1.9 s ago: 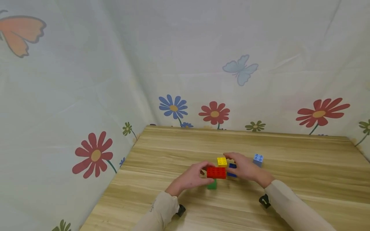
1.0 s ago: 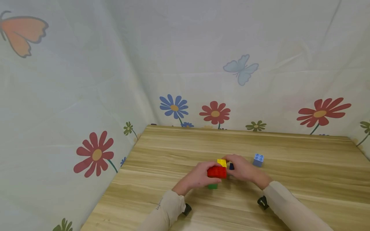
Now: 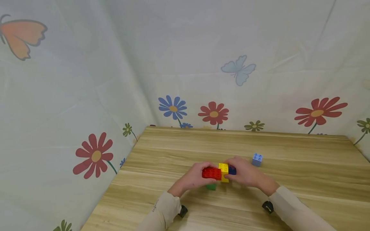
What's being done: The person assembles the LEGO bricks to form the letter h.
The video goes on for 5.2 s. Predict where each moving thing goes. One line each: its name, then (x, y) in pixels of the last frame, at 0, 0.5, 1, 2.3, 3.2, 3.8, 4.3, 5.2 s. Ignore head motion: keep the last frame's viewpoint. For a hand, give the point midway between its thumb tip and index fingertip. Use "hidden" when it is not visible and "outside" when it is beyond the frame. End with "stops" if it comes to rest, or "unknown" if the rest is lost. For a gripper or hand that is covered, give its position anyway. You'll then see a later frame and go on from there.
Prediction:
red and green LEGO piece: (212, 176) (212, 175) (215, 176) (219, 176) stops
yellow LEGO brick: (224, 171) (226, 177) (228, 182) stops
left hand: (214, 173) (214, 173) (218, 174) (223, 174) stops
right hand: (219, 171) (221, 176) (222, 180) stops

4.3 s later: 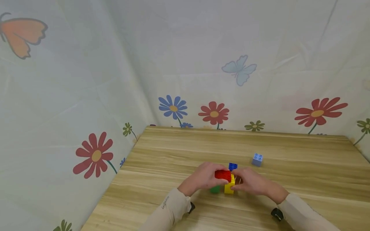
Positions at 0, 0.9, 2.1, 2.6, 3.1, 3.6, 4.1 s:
left hand: (224, 175) (222, 175) (214, 175) stops
right hand: (224, 183) (224, 182) (224, 183) (228, 180) (231, 171) (228, 169) (227, 169)

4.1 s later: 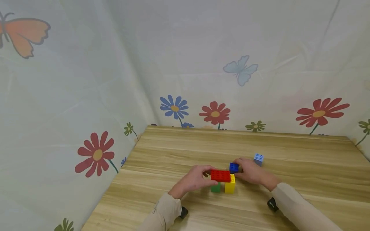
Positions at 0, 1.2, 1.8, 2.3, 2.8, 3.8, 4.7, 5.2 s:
dark blue LEGO brick: (234, 168) (233, 160) (228, 164) (224, 167) (222, 169) stops
right hand: (228, 169) (227, 159) (222, 162) (218, 166) (215, 169) stops

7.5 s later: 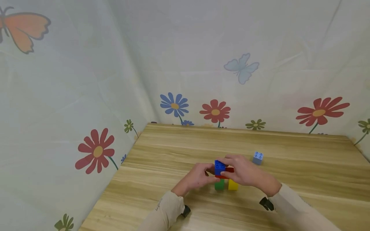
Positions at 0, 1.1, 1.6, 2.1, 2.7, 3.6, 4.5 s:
light blue LEGO brick: (258, 158) (258, 158) (258, 158) (256, 157) (254, 157) (247, 158) (244, 161)
right hand: (214, 167) (225, 159) (246, 154) (249, 155) (245, 156) (237, 156) (236, 161)

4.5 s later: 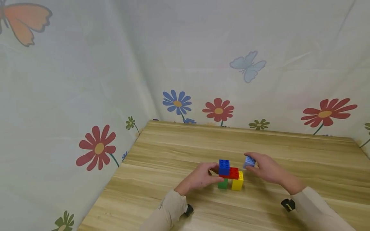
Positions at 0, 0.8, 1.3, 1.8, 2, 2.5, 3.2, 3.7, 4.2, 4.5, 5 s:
light blue LEGO brick: (249, 162) (250, 161) (252, 162) (251, 164) (250, 164) (249, 164) (246, 165) (245, 164) (244, 163) (242, 162) (238, 158)
right hand: (239, 161) (240, 160) (241, 160) (240, 161) (239, 161) (238, 162) (235, 162) (234, 161) (233, 160) (232, 159) (227, 156)

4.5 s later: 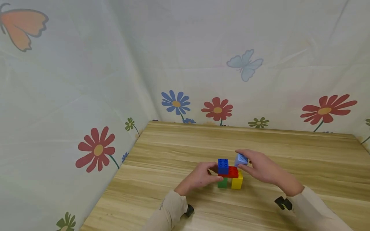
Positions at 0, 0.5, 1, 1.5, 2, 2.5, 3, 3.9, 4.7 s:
red and green LEGO piece: (227, 176) (227, 176) (227, 176) (226, 176) (226, 177) (226, 177) (226, 176) (226, 176) (228, 166)
dark blue LEGO brick: (223, 166) (223, 166) (223, 166) (223, 166) (223, 166) (223, 166) (223, 166) (223, 166) (226, 158)
light blue LEGO brick: (241, 160) (236, 157) (232, 156) (227, 157) (225, 158) (225, 159) (224, 159) (224, 159) (226, 145)
left hand: (219, 172) (219, 172) (220, 172) (220, 172) (220, 171) (219, 171) (220, 172) (220, 172) (221, 164)
right hand: (231, 158) (226, 155) (224, 154) (220, 156) (218, 157) (218, 156) (218, 157) (217, 158) (231, 164)

